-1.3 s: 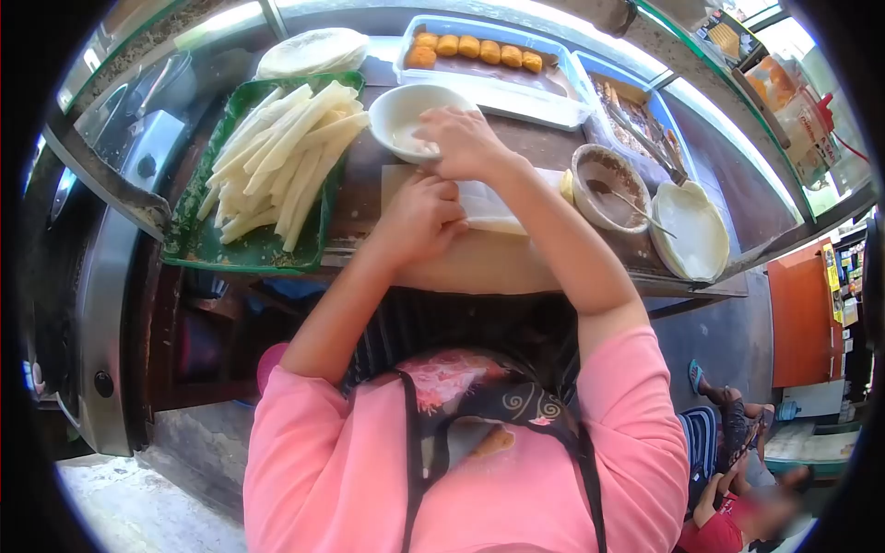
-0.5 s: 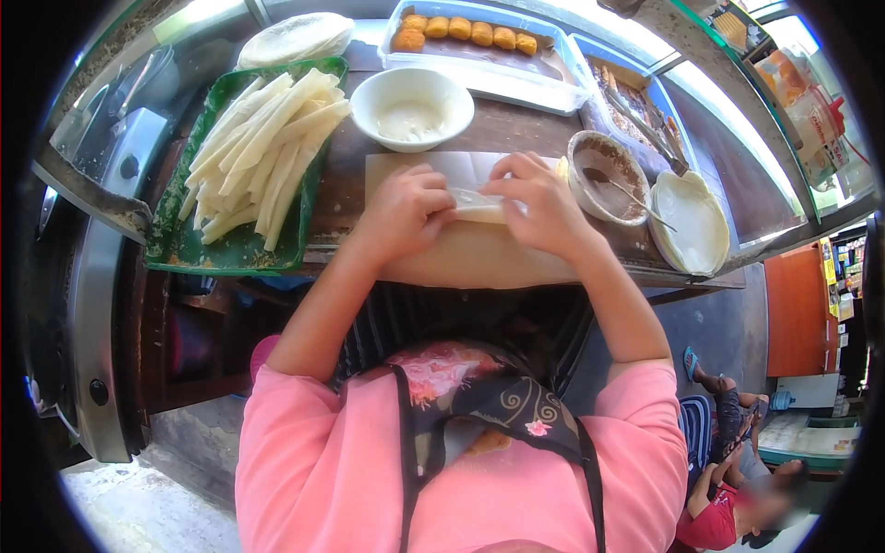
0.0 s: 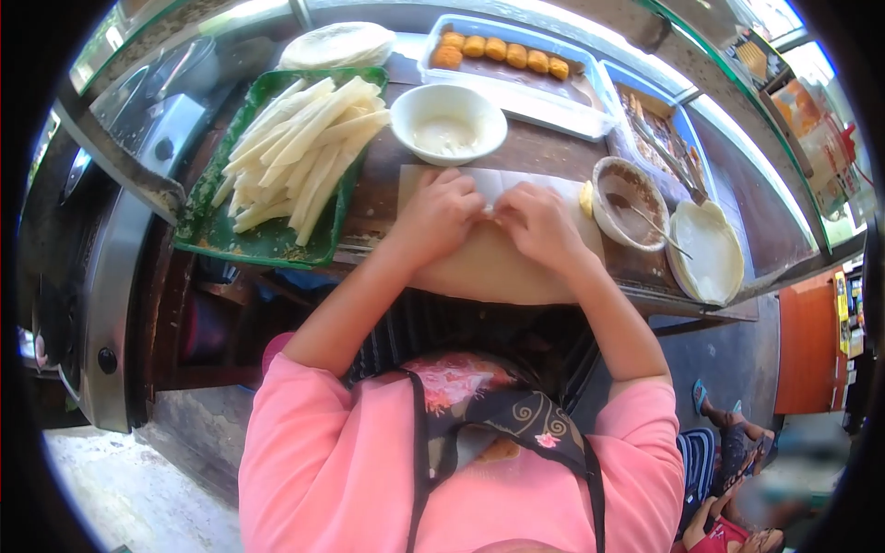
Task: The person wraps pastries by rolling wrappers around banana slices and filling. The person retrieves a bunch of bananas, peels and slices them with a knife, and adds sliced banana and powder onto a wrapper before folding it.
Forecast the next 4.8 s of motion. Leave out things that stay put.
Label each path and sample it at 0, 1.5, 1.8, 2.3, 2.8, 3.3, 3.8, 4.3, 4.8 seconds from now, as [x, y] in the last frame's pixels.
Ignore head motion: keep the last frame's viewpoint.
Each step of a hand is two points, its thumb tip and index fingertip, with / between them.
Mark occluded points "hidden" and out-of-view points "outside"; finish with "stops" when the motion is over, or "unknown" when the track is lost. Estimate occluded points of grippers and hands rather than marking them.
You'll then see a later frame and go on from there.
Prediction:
round pastry wrapper: [707, 252] [697, 247] [698, 245] [701, 244] [709, 248] [756, 256] [578, 271] [503, 235] [496, 233]
left hand: [478, 218]/[474, 209] [467, 237]/[467, 202] [455, 231]/[457, 203] [454, 227]/[456, 208] [455, 234]/[460, 215] [458, 236]/[461, 216] [534, 259]/[533, 231] [442, 239]/[457, 237] [436, 243]/[451, 238]
right hand: [506, 218]/[503, 215] [709, 233]/[712, 228] [708, 230]/[712, 228] [731, 229]/[733, 228] [703, 266]/[710, 266] [783, 252]/[778, 238] [596, 272]/[596, 214] [587, 197]/[581, 188] [559, 214]/[553, 206]

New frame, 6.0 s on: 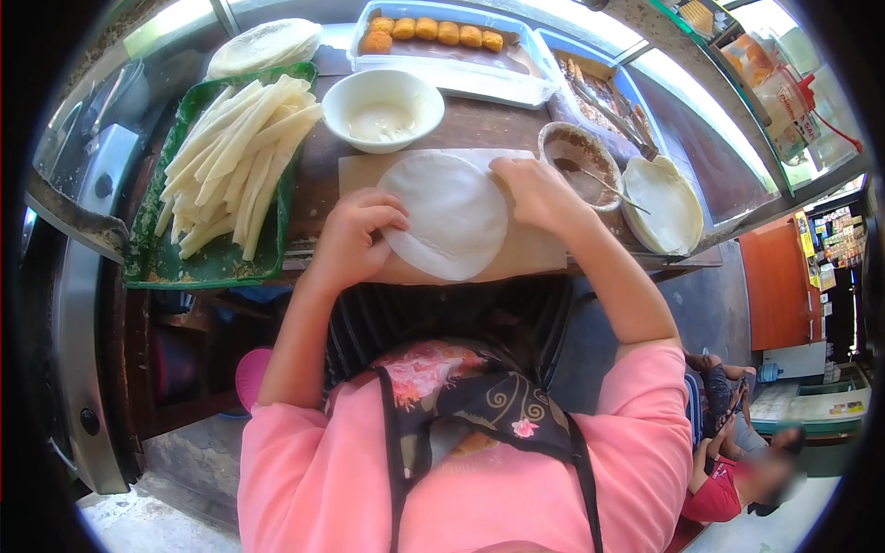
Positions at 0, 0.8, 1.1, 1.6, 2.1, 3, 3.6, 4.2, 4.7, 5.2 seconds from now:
round pastry wrapper: [442, 214] [437, 218] [445, 214] [448, 215] [449, 216] [455, 202] [438, 190] [443, 181] [447, 175] [439, 178]
metal spoon: [610, 188] [610, 188] [603, 180] [593, 169] [580, 171] [599, 172] [622, 194] stops
left hand: [384, 234]/[398, 227] [387, 234]/[399, 227] [384, 235]/[398, 225] [384, 237]/[403, 226] [381, 234]/[405, 220] [423, 208]/[421, 203] [424, 226]/[433, 206] [436, 202]/[430, 197] [438, 194]/[434, 187] [429, 193]/[432, 189]
right hand: [516, 192]/[498, 174] [449, 227]/[435, 217] [581, 168]/[571, 157] [607, 180]/[598, 175] [601, 184]/[589, 172] [613, 184]/[610, 174] [449, 217]/[443, 212] [460, 201]/[449, 192] [457, 195]/[451, 181] [466, 192]/[458, 186]

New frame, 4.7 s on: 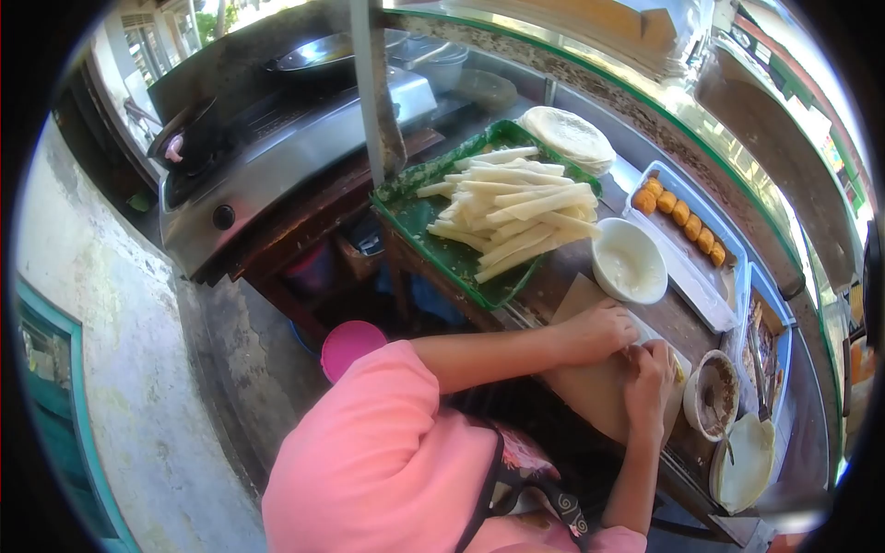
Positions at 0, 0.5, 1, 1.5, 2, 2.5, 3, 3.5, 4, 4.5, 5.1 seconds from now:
round pastry wrapper: [636, 341] [631, 340] [632, 343] [623, 359] [626, 363] [629, 359] [628, 365] [631, 364] [632, 353] [630, 348] [624, 290]
left hand: [621, 349]/[622, 343] [617, 344]/[621, 343] [622, 343]/[627, 338] [612, 356]/[617, 352] [612, 359]/[617, 354] [617, 352]/[618, 348] [612, 358]/[617, 354] [616, 354]/[617, 351] [619, 352]/[623, 345] [619, 346]/[626, 336] [594, 276]/[607, 270]
right hand: [632, 359]/[637, 347] [640, 362]/[638, 354] [637, 358]/[638, 347] [604, 304]/[613, 281] [641, 371]/[633, 355] [637, 357]/[641, 345] [644, 312]/[640, 290] [653, 380]/[648, 367] [635, 363]/[638, 360] [632, 355]/[637, 347] [710, 422]/[716, 414]

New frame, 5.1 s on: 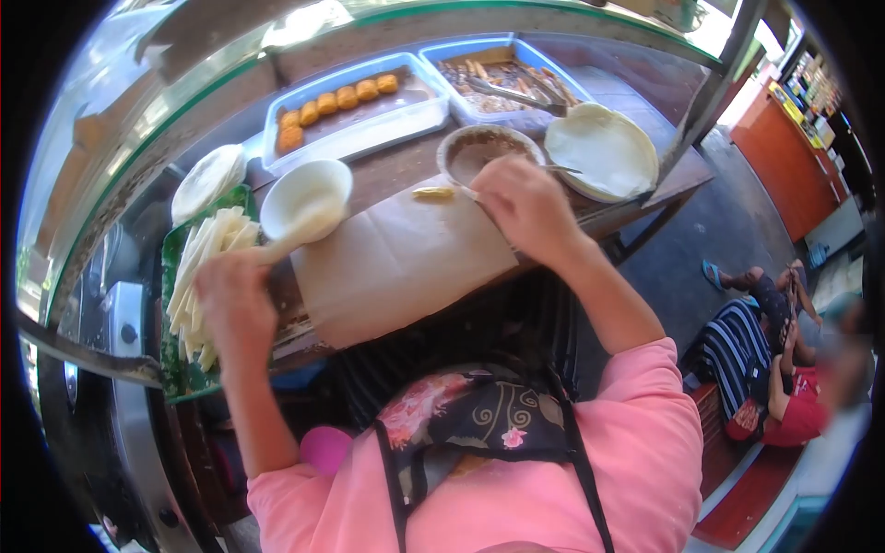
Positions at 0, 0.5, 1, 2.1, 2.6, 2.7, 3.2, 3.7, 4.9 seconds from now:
round pastry wrapper: hidden [592, 151] [591, 151] [587, 149] [395, 268] [382, 264] [379, 275] [347, 303] [365, 263]
round pastry wrapper: hidden hidden hidden hidden hidden hidden [396, 258] [499, 216] [588, 148]
left hand: [254, 272]/[253, 258] [191, 263]/[172, 259] [252, 264]/[225, 234] [541, 433]/[564, 418] [348, 315]/[327, 266] [345, 327]/[344, 296] [373, 329]/[361, 302] [293, 323]/[298, 299] [318, 285]/[315, 267]
right hand: [485, 194]/[479, 184] [607, 144]/[613, 137] [601, 139]/[603, 132] [611, 82]/[590, 80] [407, 195]/[387, 163] [399, 201]/[391, 161] [379, 328]/[366, 304] [530, 143]/[522, 142] [424, 203]/[425, 195]

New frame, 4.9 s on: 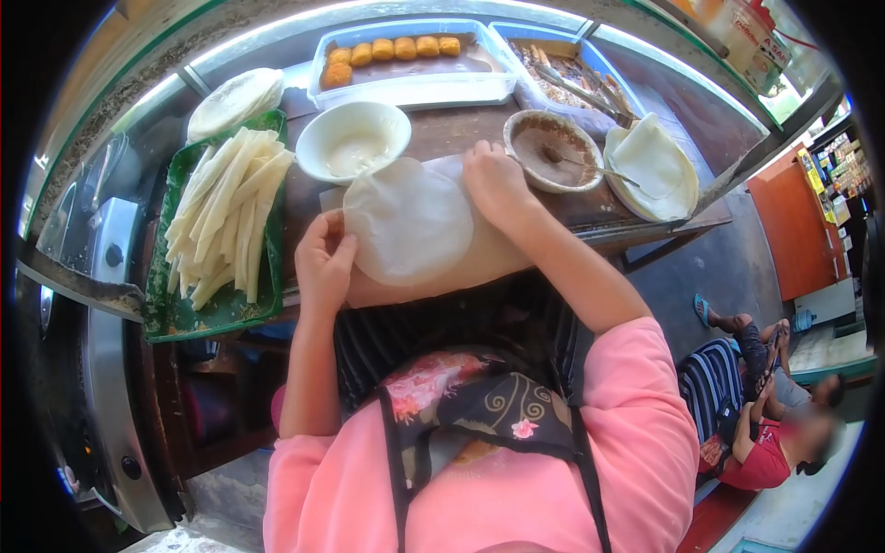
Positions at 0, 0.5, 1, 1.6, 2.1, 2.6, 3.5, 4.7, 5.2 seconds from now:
metal spoon: [602, 169] [602, 169] [602, 169] [572, 149] [558, 157] [475, 189] [587, 159] stops
left hand: [351, 234]/[351, 214] [350, 237]/[343, 212] [339, 258]/[324, 234] [379, 292]/[394, 274] [374, 290]/[385, 275] [371, 289]/[379, 277] [373, 259]/[380, 251] [398, 231]/[395, 225] [400, 216]/[396, 208]
right hand: [477, 174]/[479, 166] [475, 177]/[474, 177] [442, 207]/[422, 198] [587, 152]/[579, 148] [575, 158]/[566, 154] [498, 196]/[483, 187] [599, 161]/[591, 153] [429, 228]/[425, 222] [430, 212]/[426, 209]

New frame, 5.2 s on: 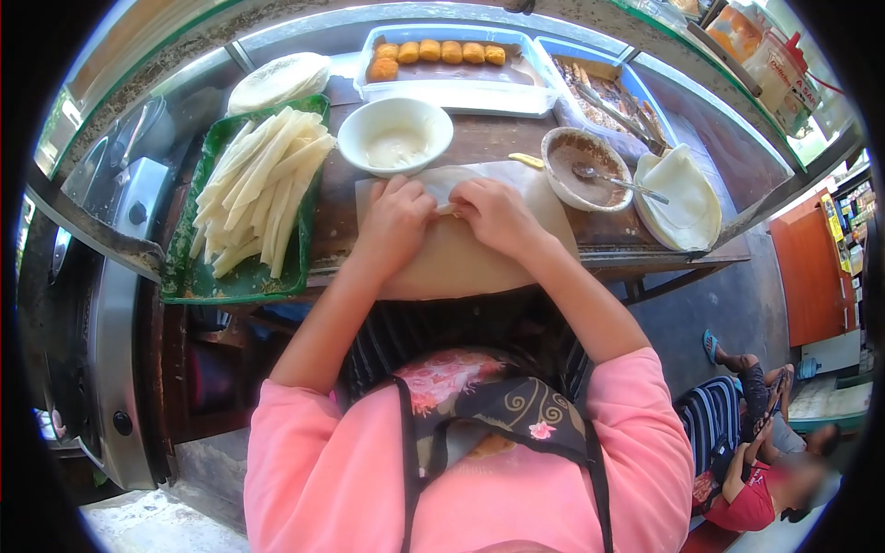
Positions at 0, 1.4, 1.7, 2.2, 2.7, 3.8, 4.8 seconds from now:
round pastry wrapper: [442, 206] [437, 235] [437, 238] [433, 232] [428, 217] [305, 159] hidden
round pastry wrapper: [680, 195] [680, 195] [680, 195] [680, 195] [680, 195] [680, 195] [705, 141]
left hand: [434, 213]/[430, 205] [408, 237]/[408, 234] [408, 238]/[409, 234] [409, 236]/[409, 230] [416, 224]/[415, 218] [258, 193]/[260, 183] [424, 244]/[398, 186]
right hand: [463, 213]/[459, 210] [409, 184]/[400, 156] [427, 177]/[424, 163] [459, 225]/[448, 221] [449, 220]/[449, 221] [549, 156]/[542, 143] [710, 142]/[712, 126]

